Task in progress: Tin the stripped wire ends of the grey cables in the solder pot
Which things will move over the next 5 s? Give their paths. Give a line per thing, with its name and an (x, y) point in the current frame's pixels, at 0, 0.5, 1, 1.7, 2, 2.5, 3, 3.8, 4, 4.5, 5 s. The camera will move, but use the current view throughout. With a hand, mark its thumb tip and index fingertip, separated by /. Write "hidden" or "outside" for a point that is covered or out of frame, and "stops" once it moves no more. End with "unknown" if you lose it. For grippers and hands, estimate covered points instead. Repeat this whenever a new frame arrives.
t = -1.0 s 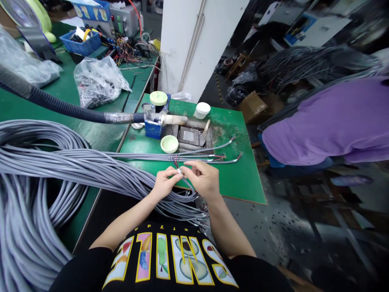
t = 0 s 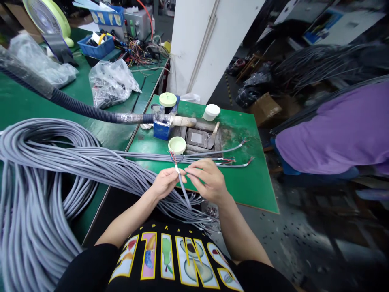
grey cable with stripped wire ends: (183, 188) (188, 192) (208, 174) (206, 178) (205, 178) (203, 179) (194, 164) (187, 160) (186, 160) (188, 147) (187, 142)
left hand: (179, 172)/(184, 174) (181, 169)/(185, 174) (170, 163)/(173, 162) (167, 156)/(168, 155) (171, 156)/(171, 154) (170, 154)/(170, 156) (157, 155)/(157, 154) (157, 156)/(158, 156) (157, 156)/(158, 156) (157, 155)/(158, 154) (160, 155)/(161, 154)
right hand: (190, 173)/(184, 172) (183, 181)/(175, 176) (201, 148)/(198, 145) (196, 149)/(193, 148) (193, 149)/(189, 147) (189, 151)/(185, 150) (184, 136)/(181, 135) (174, 134)/(173, 137) (174, 133)/(173, 137) (205, 124)/(202, 126) (208, 125)/(203, 125)

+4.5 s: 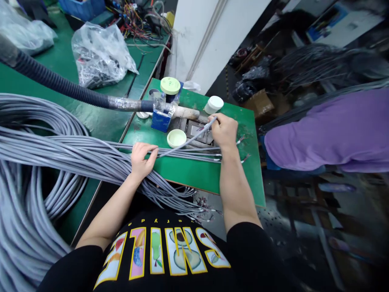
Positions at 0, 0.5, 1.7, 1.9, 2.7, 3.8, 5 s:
grey cable with stripped wire ends: (190, 141) (187, 136) (177, 180) (183, 189) (190, 187) (194, 166) (198, 195)
left hand: (157, 149)/(157, 148) (160, 149)/(161, 148) (177, 172)/(177, 180) (181, 176)/(179, 187) (180, 174)/(178, 177) (183, 164)/(179, 165) (177, 164)/(173, 166)
right hand: (211, 117)/(207, 119) (212, 118)/(207, 118) (189, 195)/(175, 195) (182, 191)/(178, 191) (179, 189)/(178, 185) (186, 163)/(186, 166) (177, 166)/(179, 170)

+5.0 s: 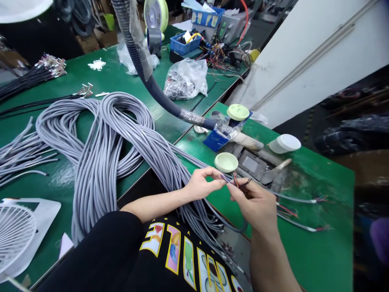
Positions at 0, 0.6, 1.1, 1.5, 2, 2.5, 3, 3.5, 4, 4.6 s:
grey cable with stripped wire ends: (244, 222) (244, 221) (240, 202) (239, 202) (253, 200) (251, 197) (252, 197) (257, 205) (262, 208) (260, 205)
left hand: (231, 181)/(222, 182) (224, 177)/(223, 175) (212, 173)/(214, 173) stops
right hand: (229, 184)/(229, 188) (236, 175)/(235, 180) (233, 159)/(232, 162) (229, 159)/(228, 160) (263, 164)/(264, 166) (262, 166)/(262, 167) (261, 166)/(261, 168) (263, 165)/(266, 171) (268, 170)/(266, 179) (263, 165)/(263, 173)

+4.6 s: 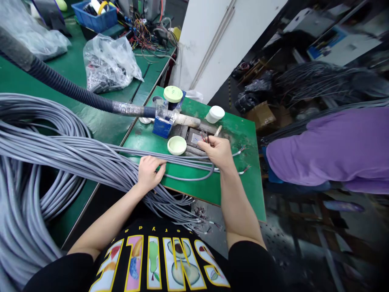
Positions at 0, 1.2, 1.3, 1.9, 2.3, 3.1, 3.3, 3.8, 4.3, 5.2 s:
grey cable with stripped wire ends: (205, 177) (200, 168) (201, 168) (220, 187) (221, 201) (213, 205) (213, 205) (212, 206) (210, 209) (213, 219)
left hand: (165, 164)/(167, 164) (165, 164)/(166, 163) (165, 164)/(166, 163) (170, 165)/(171, 164) (220, 214)/(218, 218) (213, 221)/(212, 226) (213, 221)/(214, 223) (212, 222)/(212, 222) (197, 185)/(196, 181) (191, 175)/(189, 172)
right hand: (199, 142)/(202, 148) (200, 139)/(202, 141) (201, 139)/(203, 142) (237, 150)/(227, 156) (224, 172)/(210, 179) (212, 178)/(204, 190) (212, 179)/(204, 191) (209, 179)/(204, 193) (198, 183)/(197, 196) (208, 201)/(212, 215)

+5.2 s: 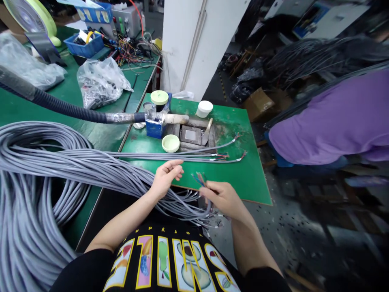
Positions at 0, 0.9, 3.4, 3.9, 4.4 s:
grey cable with stripped wire ends: (224, 161) (213, 169) (175, 184) (189, 182) (188, 185)
left hand: (182, 167)/(183, 165) (192, 170)/(189, 168) (177, 165)/(175, 169) (179, 171)/(175, 172) (174, 172)/(174, 167)
right hand: (201, 188)/(208, 201) (201, 179)/(194, 174) unknown

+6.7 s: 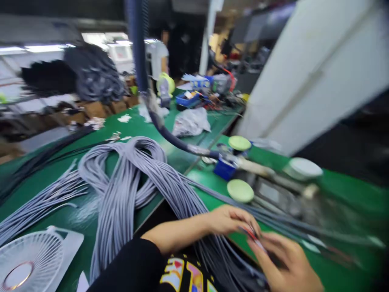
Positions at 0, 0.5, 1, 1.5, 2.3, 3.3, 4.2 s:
grey cable with stripped wire ends: (261, 247) (256, 247) (278, 242) (282, 239) (270, 234) (264, 242) (286, 246)
left hand: (254, 233)/(254, 237) (254, 234)/(247, 234) (271, 235)/(259, 232) (266, 232)/(255, 231) (242, 209)/(236, 216) (225, 202)/(222, 207) (228, 202)/(224, 206)

